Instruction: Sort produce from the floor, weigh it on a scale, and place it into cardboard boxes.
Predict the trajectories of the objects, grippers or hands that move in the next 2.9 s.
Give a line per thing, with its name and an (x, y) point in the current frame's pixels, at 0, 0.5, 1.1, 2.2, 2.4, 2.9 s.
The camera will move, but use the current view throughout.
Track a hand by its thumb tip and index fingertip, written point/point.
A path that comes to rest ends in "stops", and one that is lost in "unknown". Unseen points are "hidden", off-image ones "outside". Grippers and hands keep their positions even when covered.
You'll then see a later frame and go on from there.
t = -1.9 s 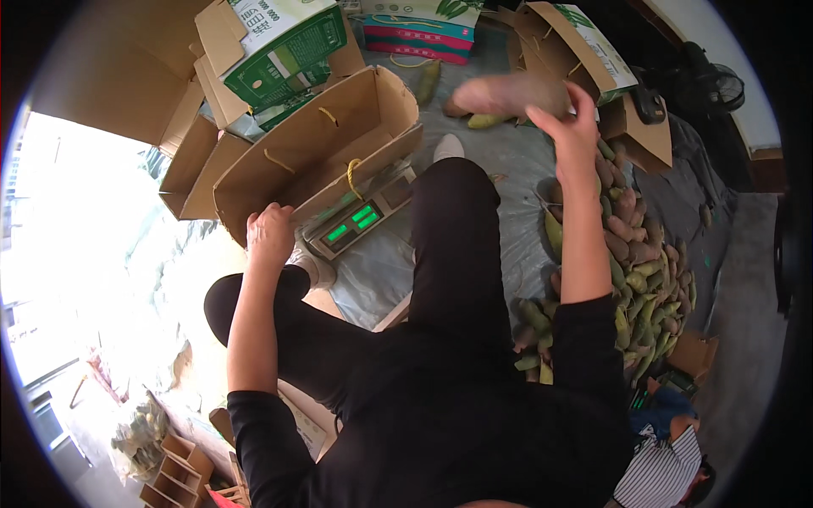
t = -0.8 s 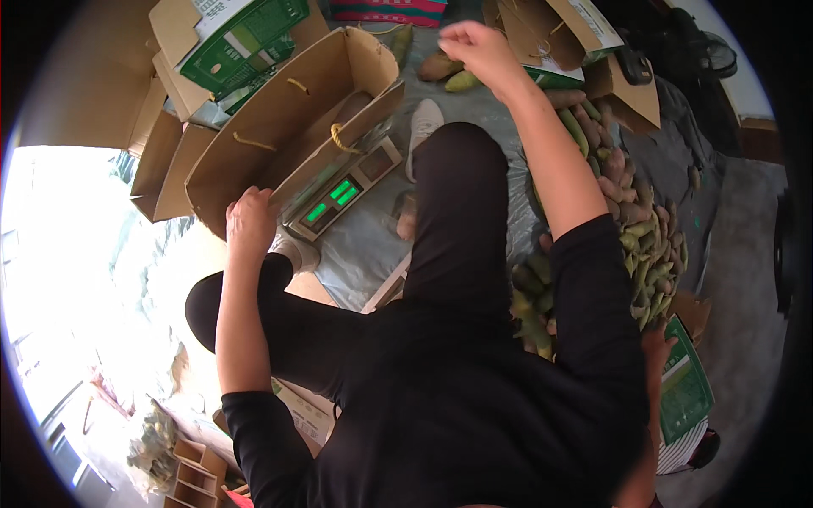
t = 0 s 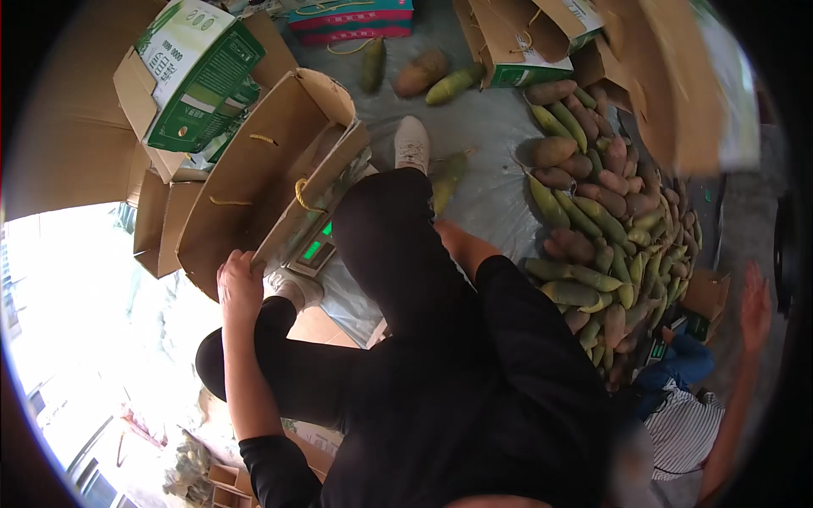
long green radish: (447, 182) (455, 171) (480, 69) (304, 157) stops
right hand: (426, 232)/(422, 221) (455, 204)/(456, 218) (518, 47)/(515, 87) (379, 88)/(375, 88) (454, 174)/(454, 174) (670, 340)/(657, 327)

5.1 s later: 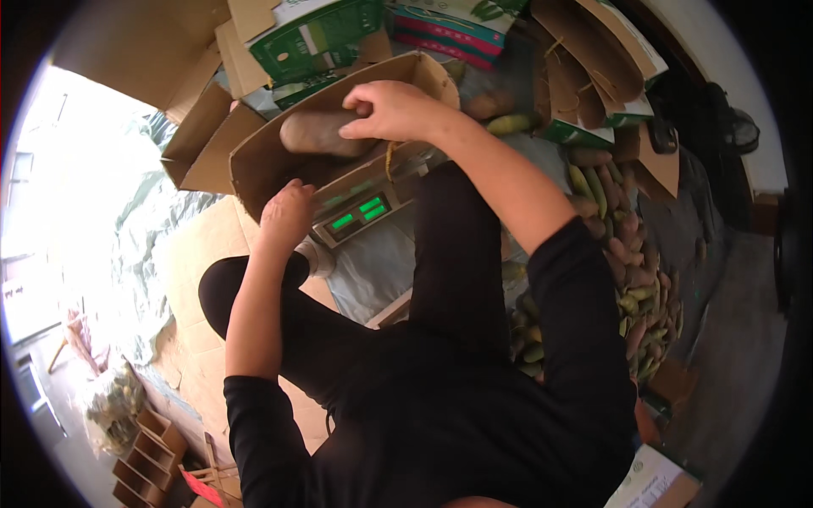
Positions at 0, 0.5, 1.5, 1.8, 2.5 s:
oval brown radish: (507, 235) (507, 235) (494, 226) (499, 213) (516, 167)
long reddish-brown radish: (324, 132) (321, 145) (316, 172) stops
left hand: (312, 204)/(310, 199) (305, 207)/(303, 200) (293, 209)/(293, 201) (293, 209)/(296, 202) (293, 209)/(300, 200)
right hand: (352, 133)/(357, 101) (455, 114)/(455, 106) (481, 240)/(502, 220) (473, 239)/(485, 224) (512, 174)/(534, 158)

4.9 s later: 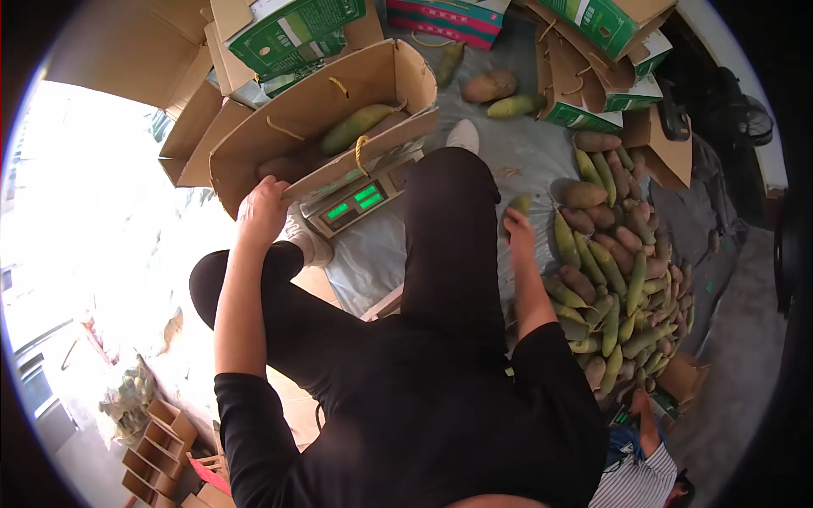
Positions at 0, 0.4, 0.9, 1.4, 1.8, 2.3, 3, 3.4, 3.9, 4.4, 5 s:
tapered green radish: (518, 208) (455, 50) (337, 142) stops
slim green radish: hidden hidden (568, 293) (568, 293) (557, 288) (561, 293) (557, 240) (500, 89) (309, 147) stops
left hand: (284, 201)/(287, 189) (282, 202)/(286, 190) (276, 202)/(275, 187) (273, 199)/(268, 189) (267, 202)/(264, 192) (282, 201)/(279, 188) (290, 201)/(289, 194) (290, 200)/(290, 194) (287, 201)/(285, 191) (278, 199)/(275, 188) (278, 197)/(273, 181)
right hand: (505, 222)/(506, 213) (464, 111)/(452, 100) (483, 151)/(480, 139) (520, 280)/(519, 273) (579, 297)/(582, 297) (583, 294)/(588, 295) (577, 232)/(574, 225) (574, 94)/(555, 72) (505, 127)/(500, 113) (501, 275)/(500, 271) (583, 327)/(594, 325)

